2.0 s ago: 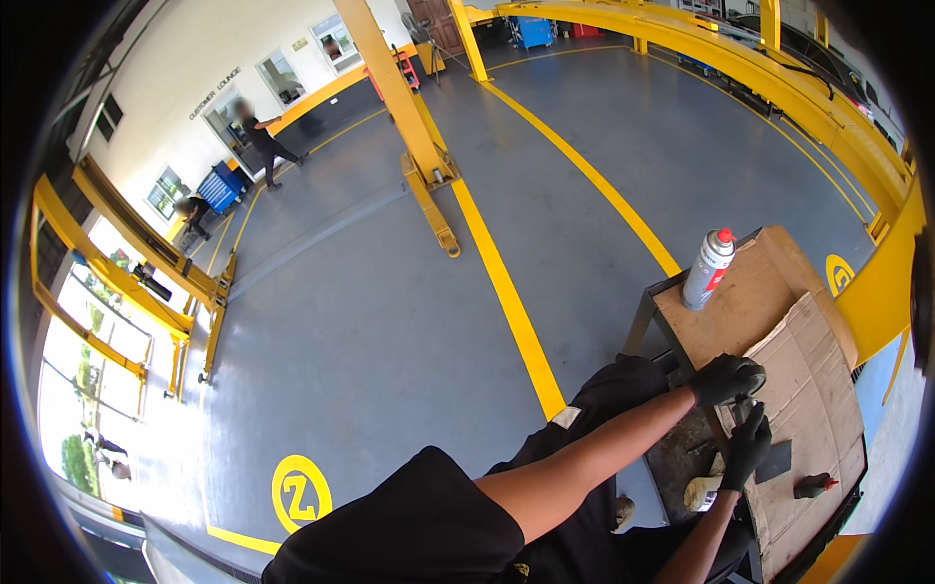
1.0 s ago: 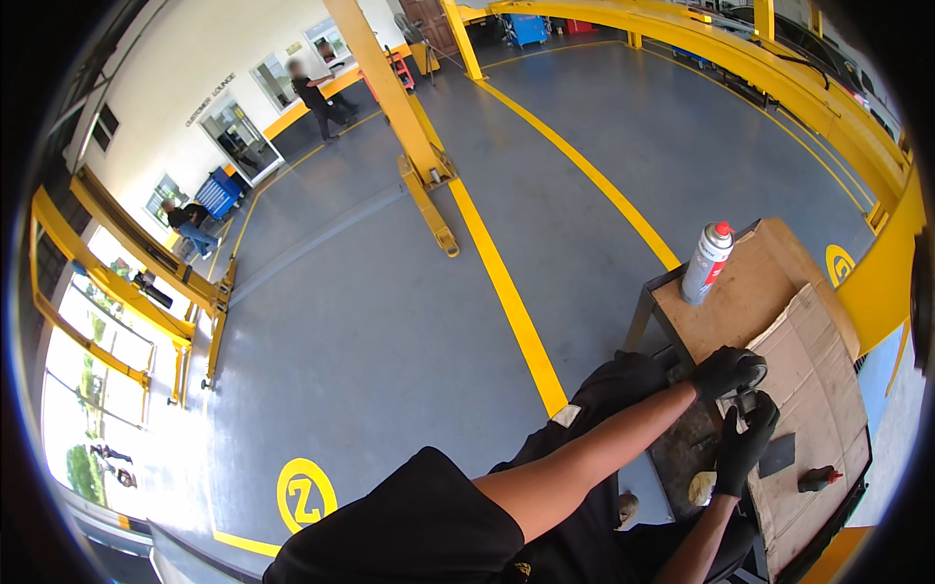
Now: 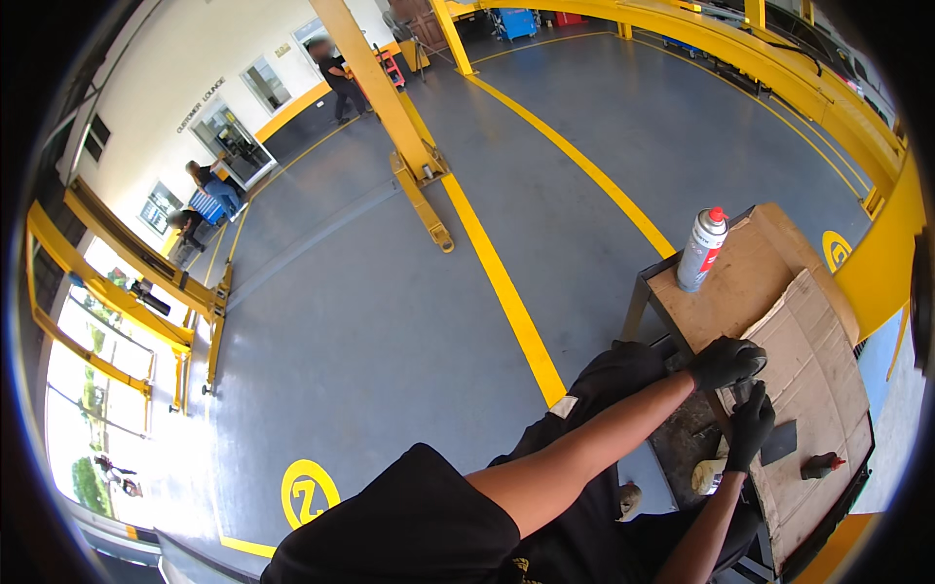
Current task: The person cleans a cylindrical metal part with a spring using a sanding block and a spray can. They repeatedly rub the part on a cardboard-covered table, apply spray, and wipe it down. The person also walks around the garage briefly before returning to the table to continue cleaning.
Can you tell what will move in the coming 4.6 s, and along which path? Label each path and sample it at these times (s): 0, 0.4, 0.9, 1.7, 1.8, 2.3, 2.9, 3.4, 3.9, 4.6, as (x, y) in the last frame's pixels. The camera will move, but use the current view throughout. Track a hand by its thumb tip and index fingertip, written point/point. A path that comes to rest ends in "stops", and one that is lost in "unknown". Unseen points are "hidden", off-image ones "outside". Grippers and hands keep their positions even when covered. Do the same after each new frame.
left hand: (757, 364)/(757, 354) (757, 365)/(756, 354) (757, 364)/(759, 356) (742, 350)/(746, 345) stops
right hand: (747, 389)/(754, 386) (745, 394)/(754, 389) (739, 392)/(761, 381) (725, 381)/(751, 374) (726, 382)/(749, 375) (730, 384)/(740, 384) (734, 375)/(748, 375) (726, 382)/(745, 378) (740, 375)/(748, 379) (726, 378)/(743, 377)

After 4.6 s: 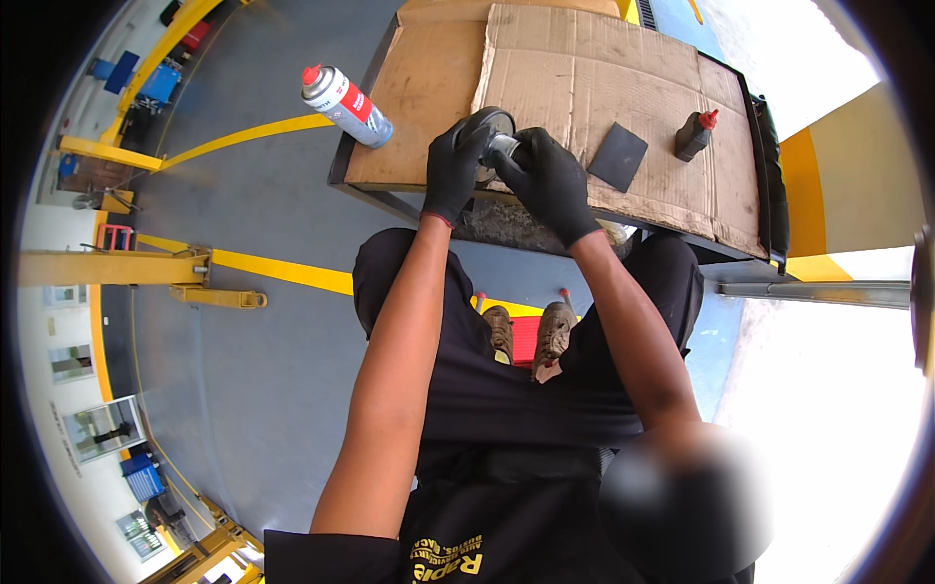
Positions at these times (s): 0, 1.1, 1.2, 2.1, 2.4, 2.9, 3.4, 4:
small dark oil bottle with red nozzle: (694, 134) (676, 113) (628, 102) (579, 117) (579, 118) (584, 117) (590, 119) (697, 143)
left hand: (486, 126)/(491, 121) (486, 128)/(490, 117) (488, 131)/(490, 117) (501, 137)/(499, 119) (500, 140)/(496, 124) (498, 135)/(495, 123) stops
right hand: (498, 164)/(518, 144) (683, 111)/(666, 104) (629, 100)/(613, 94) (581, 110)/(570, 110) (582, 111)/(569, 111) (591, 110)/(576, 111) (595, 110)/(579, 113) (701, 133)/(695, 131)

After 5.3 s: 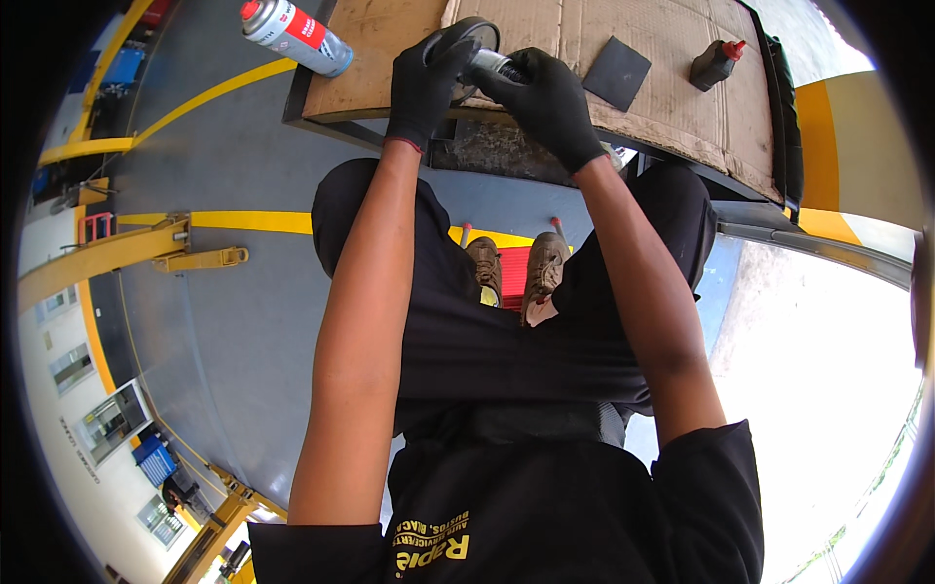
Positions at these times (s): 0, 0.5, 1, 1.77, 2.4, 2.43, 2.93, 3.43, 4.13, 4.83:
right hand: (477, 83)/(506, 70) (475, 91)/(497, 57) (473, 86)/(491, 48) (473, 86)/(491, 50) (481, 88)/(497, 53) (479, 88)/(495, 51) (472, 83)/(492, 48) (478, 77)/(503, 44) (495, 92)/(494, 52) (485, 87)/(498, 48)

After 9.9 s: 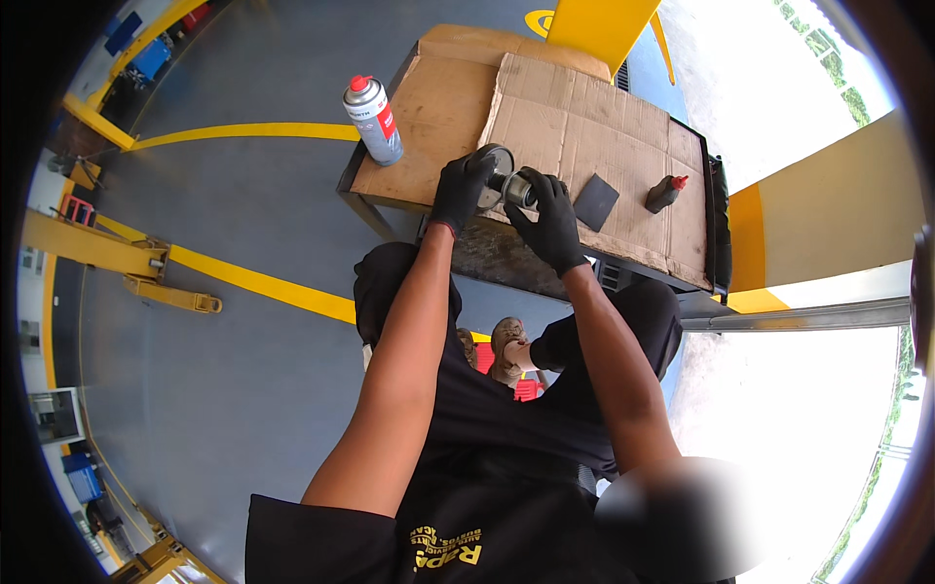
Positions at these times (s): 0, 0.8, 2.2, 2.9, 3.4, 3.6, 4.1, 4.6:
round metal lift pad with threaded shaft and sleeve: (501, 181) (506, 186) (257, 190) (103, 365) (96, 411) (101, 439) (101, 481) (95, 484)
left hand: (496, 160)/(496, 157) (501, 165)/(498, 161) (231, 197)/(232, 183) (99, 383)/(107, 370) (96, 425)/(101, 415) (107, 454)/(109, 445) (116, 504)/(111, 481) (106, 505)/(106, 485)
right hand: (509, 206)/(528, 178) (510, 203)/(532, 181) (296, 201)/(277, 157) (105, 359)/(92, 348) (95, 401)/(87, 400) (98, 435)/(91, 436) (95, 486)/(89, 477) (88, 487)/(83, 478)

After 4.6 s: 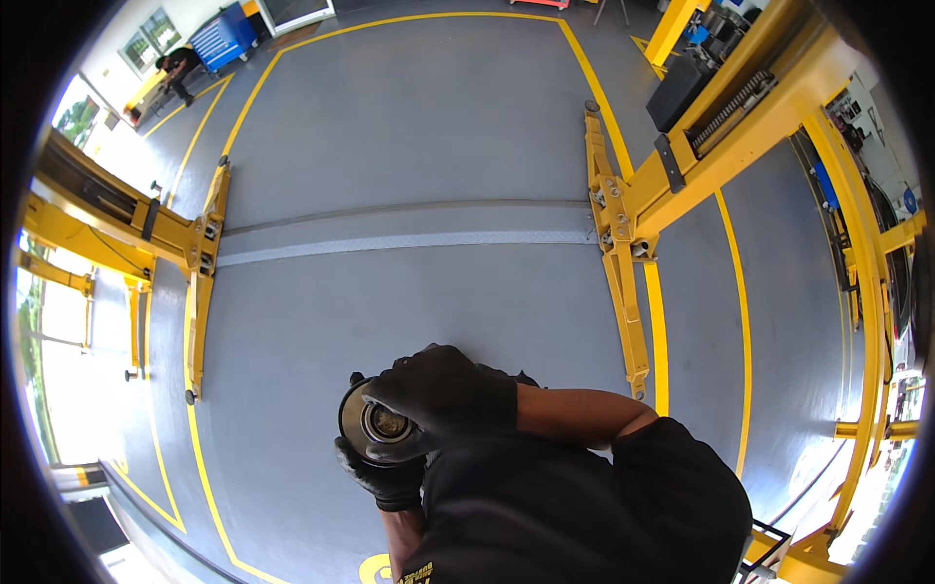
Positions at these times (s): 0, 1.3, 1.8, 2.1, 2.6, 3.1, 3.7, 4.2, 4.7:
round metal lift pad with threaded shaft and sleeve: (384, 420) (211, 129) (192, 120) (180, 121) (189, 143) (225, 156) (231, 159) stops
round metal lift pad with threaded shaft and sleeve: (224, 161) (224, 161) (224, 161) (224, 161) (224, 161) (224, 161) (230, 160) (203, 156) (197, 155)
left hand: (333, 441)/(366, 391) (213, 131)/(213, 127) (199, 115)/(191, 119) (176, 124)/(181, 123) (185, 145)/(189, 149) (222, 156)/(227, 159) (228, 163)/(233, 163) stops
right hand: (384, 447)/(377, 393) (217, 120)/(218, 111) (191, 89)/(190, 79) (194, 73)/(188, 68) (214, 109)/(211, 111) (242, 152)/(232, 154) (249, 157)/(240, 160) (219, 145)/(217, 149) (207, 141)/(217, 146)

